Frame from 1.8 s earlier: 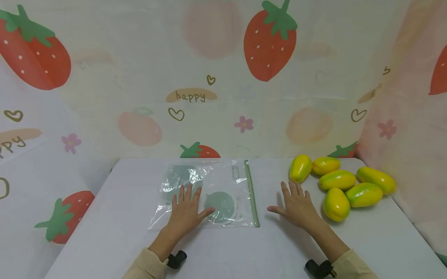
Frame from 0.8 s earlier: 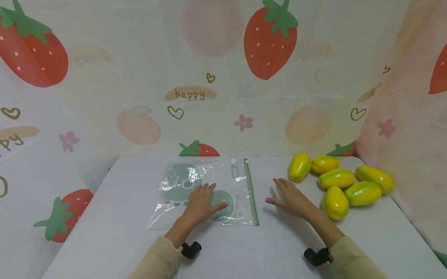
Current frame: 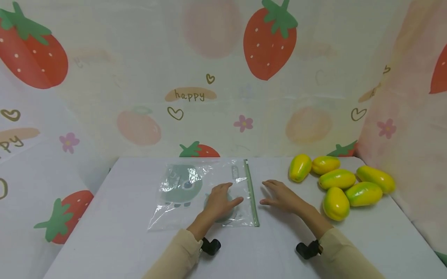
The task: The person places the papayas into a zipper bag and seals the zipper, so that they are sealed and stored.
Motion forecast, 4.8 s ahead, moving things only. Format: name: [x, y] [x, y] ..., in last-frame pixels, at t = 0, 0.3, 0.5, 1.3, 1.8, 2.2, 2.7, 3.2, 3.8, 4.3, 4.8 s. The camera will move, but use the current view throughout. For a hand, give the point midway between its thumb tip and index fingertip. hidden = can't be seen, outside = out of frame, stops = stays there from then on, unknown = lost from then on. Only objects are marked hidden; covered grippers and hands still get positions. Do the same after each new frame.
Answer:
left hand: [234, 188] [239, 186] [242, 185] [245, 186] [242, 186] [243, 191] [244, 192] [241, 192] [240, 198] stops
right hand: [256, 188] [254, 190] [253, 191] [248, 191] stops

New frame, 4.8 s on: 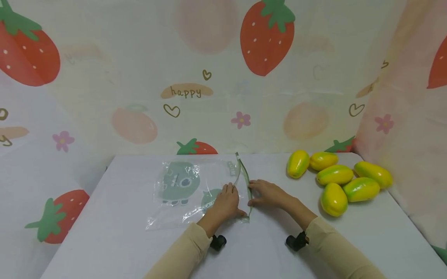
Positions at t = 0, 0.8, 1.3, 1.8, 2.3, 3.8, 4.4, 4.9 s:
right hand: [244, 191] [250, 187] [265, 178] [286, 173] [303, 173] [320, 194] [321, 191] [322, 190]

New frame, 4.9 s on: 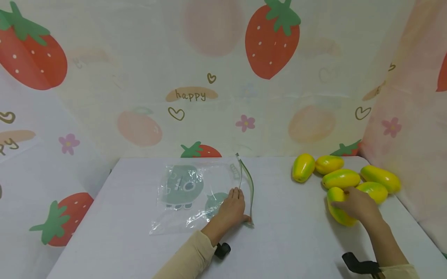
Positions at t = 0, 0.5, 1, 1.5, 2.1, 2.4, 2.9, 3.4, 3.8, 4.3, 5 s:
yellow-green papaya: [342, 206] [334, 203] [325, 197] [316, 192] [298, 185] [290, 181] [277, 180] [271, 181] [264, 179] [253, 176] [250, 180]
right hand: [329, 194] [323, 191] [317, 186] [308, 182] [291, 176] [283, 172] [272, 172] [266, 173] [259, 171] [249, 168] [246, 172]

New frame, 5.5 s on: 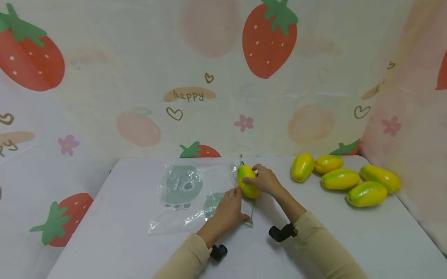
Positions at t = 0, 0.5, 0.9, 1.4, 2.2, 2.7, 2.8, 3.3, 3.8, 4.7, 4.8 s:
yellow-green papaya: [248, 181] [248, 182] [247, 182] [248, 182] [245, 180] [244, 180] [244, 180] [241, 175] [240, 175] [235, 173] [234, 173]
left hand: [241, 199] [236, 192] [234, 190] [234, 191] [234, 183] [235, 185] [234, 185] stops

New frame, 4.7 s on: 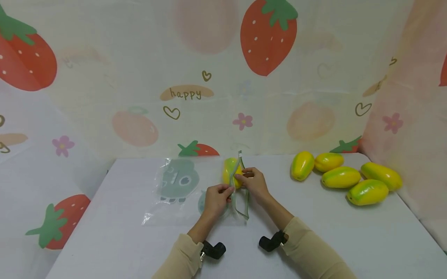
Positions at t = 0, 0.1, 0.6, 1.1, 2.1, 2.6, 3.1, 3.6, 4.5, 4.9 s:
right hand: [235, 171] [235, 170] [233, 173] [244, 168] [276, 150] [293, 150] [296, 154] [294, 157] stops

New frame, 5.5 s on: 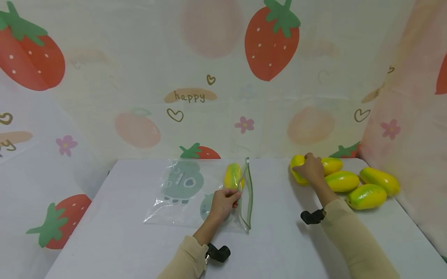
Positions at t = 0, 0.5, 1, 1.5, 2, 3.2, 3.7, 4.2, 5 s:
yellow-green papaya: [300, 170] [295, 172] [291, 176] [286, 176] [275, 177] [249, 187] [243, 185] [241, 184] [234, 179]
right hand: [292, 161] [288, 163] [285, 166] [281, 166] [271, 168] [244, 176] [243, 177] stops

